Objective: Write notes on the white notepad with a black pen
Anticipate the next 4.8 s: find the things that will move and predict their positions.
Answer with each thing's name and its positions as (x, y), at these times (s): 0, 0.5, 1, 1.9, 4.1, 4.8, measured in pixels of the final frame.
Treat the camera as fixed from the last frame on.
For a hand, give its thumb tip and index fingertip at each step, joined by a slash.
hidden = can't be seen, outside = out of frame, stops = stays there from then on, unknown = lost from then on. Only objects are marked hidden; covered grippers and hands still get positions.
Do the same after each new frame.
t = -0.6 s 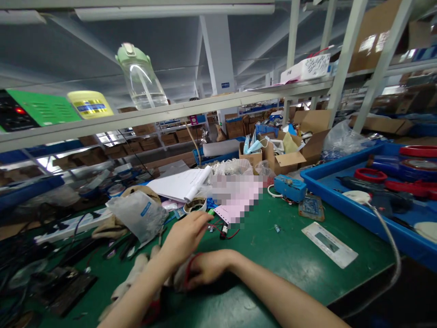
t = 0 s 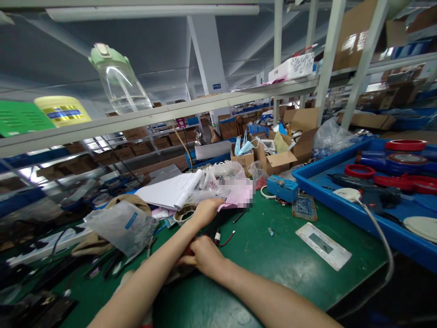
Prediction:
pink paper slips: (236, 194) (183, 229) (202, 215) (199, 216) (122, 207) (161, 182)
white notepad: (171, 191) (171, 191) (171, 191) (171, 191) (167, 166) (201, 220)
white work glove with orange cuff: (179, 266) (168, 259) stops
left hand: (222, 207)/(224, 206) (169, 237)/(175, 229) (133, 243)/(144, 235) (156, 242)/(155, 246) (70, 247)/(79, 241) (148, 182)/(149, 182)
right hand: (179, 260)/(189, 260) (194, 222)/(178, 217) (204, 210)/(199, 204) (194, 218)/(190, 211) (163, 173)/(165, 166) unknown

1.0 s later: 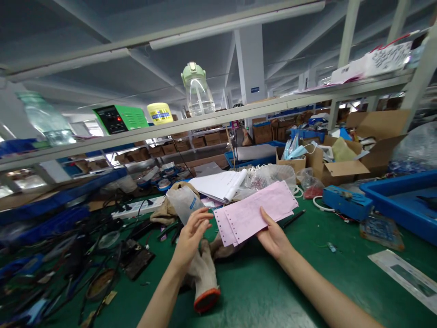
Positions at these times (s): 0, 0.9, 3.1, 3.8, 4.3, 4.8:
pink paper slips: (255, 212) (252, 213) (187, 191) (212, 176) (206, 184) (206, 184)
white notepad: (218, 185) (218, 185) (223, 163) (252, 217) (287, 280) (296, 326)
left hand: (207, 221)/(213, 217) (221, 226)/(218, 230) (164, 213)/(165, 211) (209, 174)/(208, 175) (221, 202)/(222, 195) outside
right hand: (259, 208)/(254, 202) (250, 213)/(244, 207) (223, 168)/(224, 162) unknown

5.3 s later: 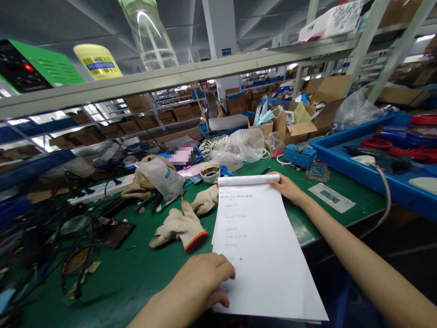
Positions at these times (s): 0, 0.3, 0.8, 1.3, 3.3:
left hand: (229, 306)/(233, 282) (231, 306)/(233, 288) (228, 314)/(231, 288) (205, 214)/(211, 217) (220, 314)/(237, 271)

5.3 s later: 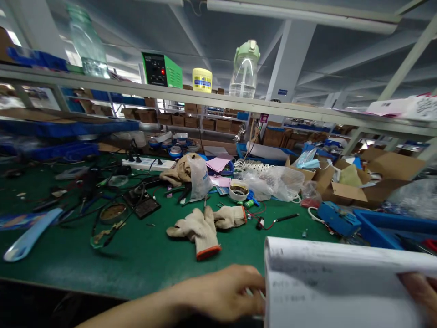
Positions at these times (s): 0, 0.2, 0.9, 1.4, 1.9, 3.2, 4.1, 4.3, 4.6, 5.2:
white notepad: hidden (293, 287) (270, 275) (289, 280) (284, 281) stops
black pen: (286, 218) (286, 218) (296, 222) (306, 227) (273, 237) stops

